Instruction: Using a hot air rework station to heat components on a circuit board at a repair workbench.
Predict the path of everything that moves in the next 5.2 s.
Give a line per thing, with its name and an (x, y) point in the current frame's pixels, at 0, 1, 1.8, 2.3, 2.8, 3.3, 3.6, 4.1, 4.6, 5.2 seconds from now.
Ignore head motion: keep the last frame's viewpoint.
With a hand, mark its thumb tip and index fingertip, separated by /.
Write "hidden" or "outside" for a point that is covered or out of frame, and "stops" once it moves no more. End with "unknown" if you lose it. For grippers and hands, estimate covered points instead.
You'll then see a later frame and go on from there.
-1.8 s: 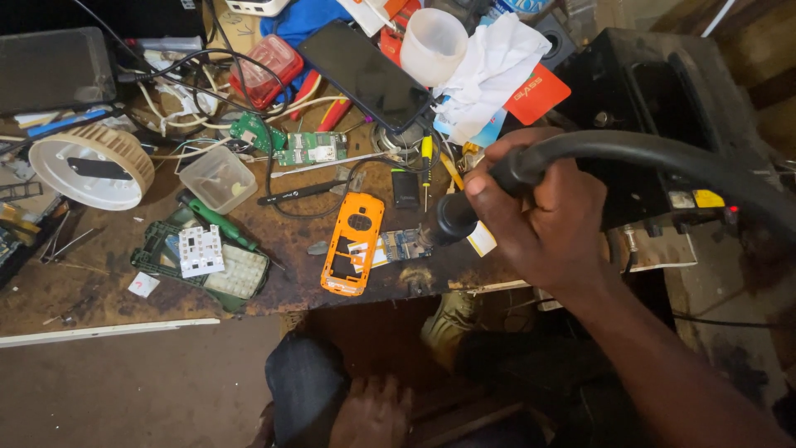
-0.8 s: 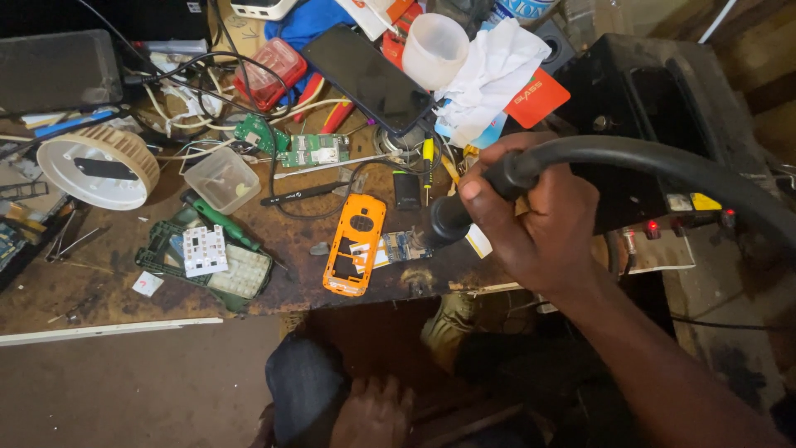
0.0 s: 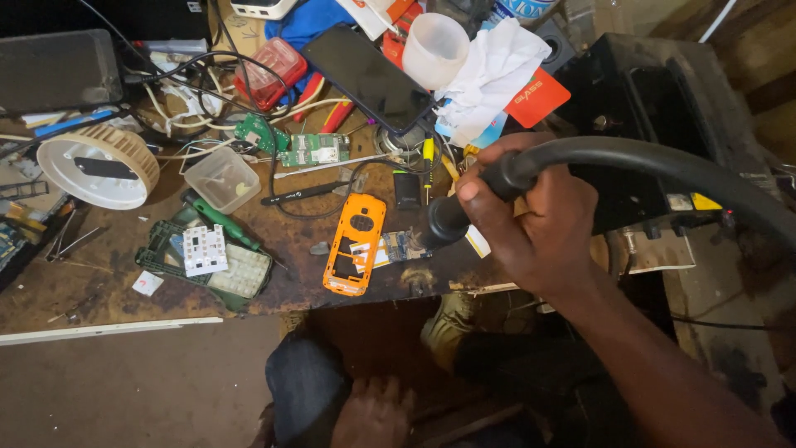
black hot air gun with hose: (488, 190) (486, 196) (487, 199) (490, 197) (500, 192) stops

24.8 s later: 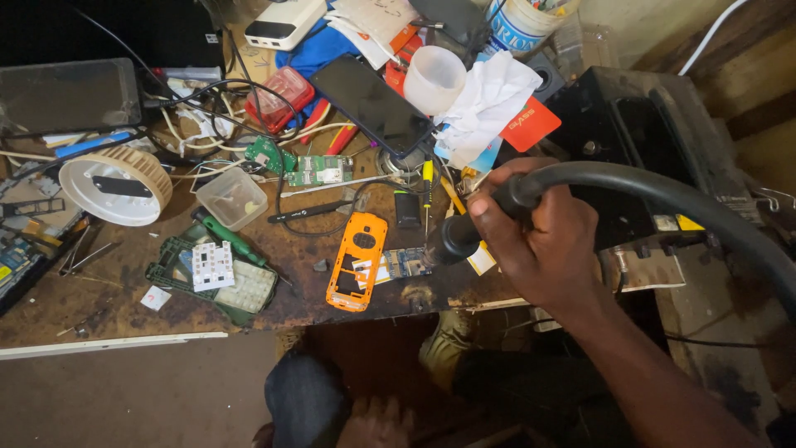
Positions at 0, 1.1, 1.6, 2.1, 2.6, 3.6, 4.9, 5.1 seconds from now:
black hot air gun with hose: (500, 205) (496, 205) (497, 204) (497, 204) (497, 205) (492, 206) (480, 209) (480, 209)
right hand: (479, 203)/(497, 178) (478, 203)/(493, 180) (479, 201)/(496, 177) (479, 202)/(494, 179) (476, 203)/(494, 178) (473, 206)/(488, 179) (459, 211)/(478, 179) (458, 211)/(477, 180)

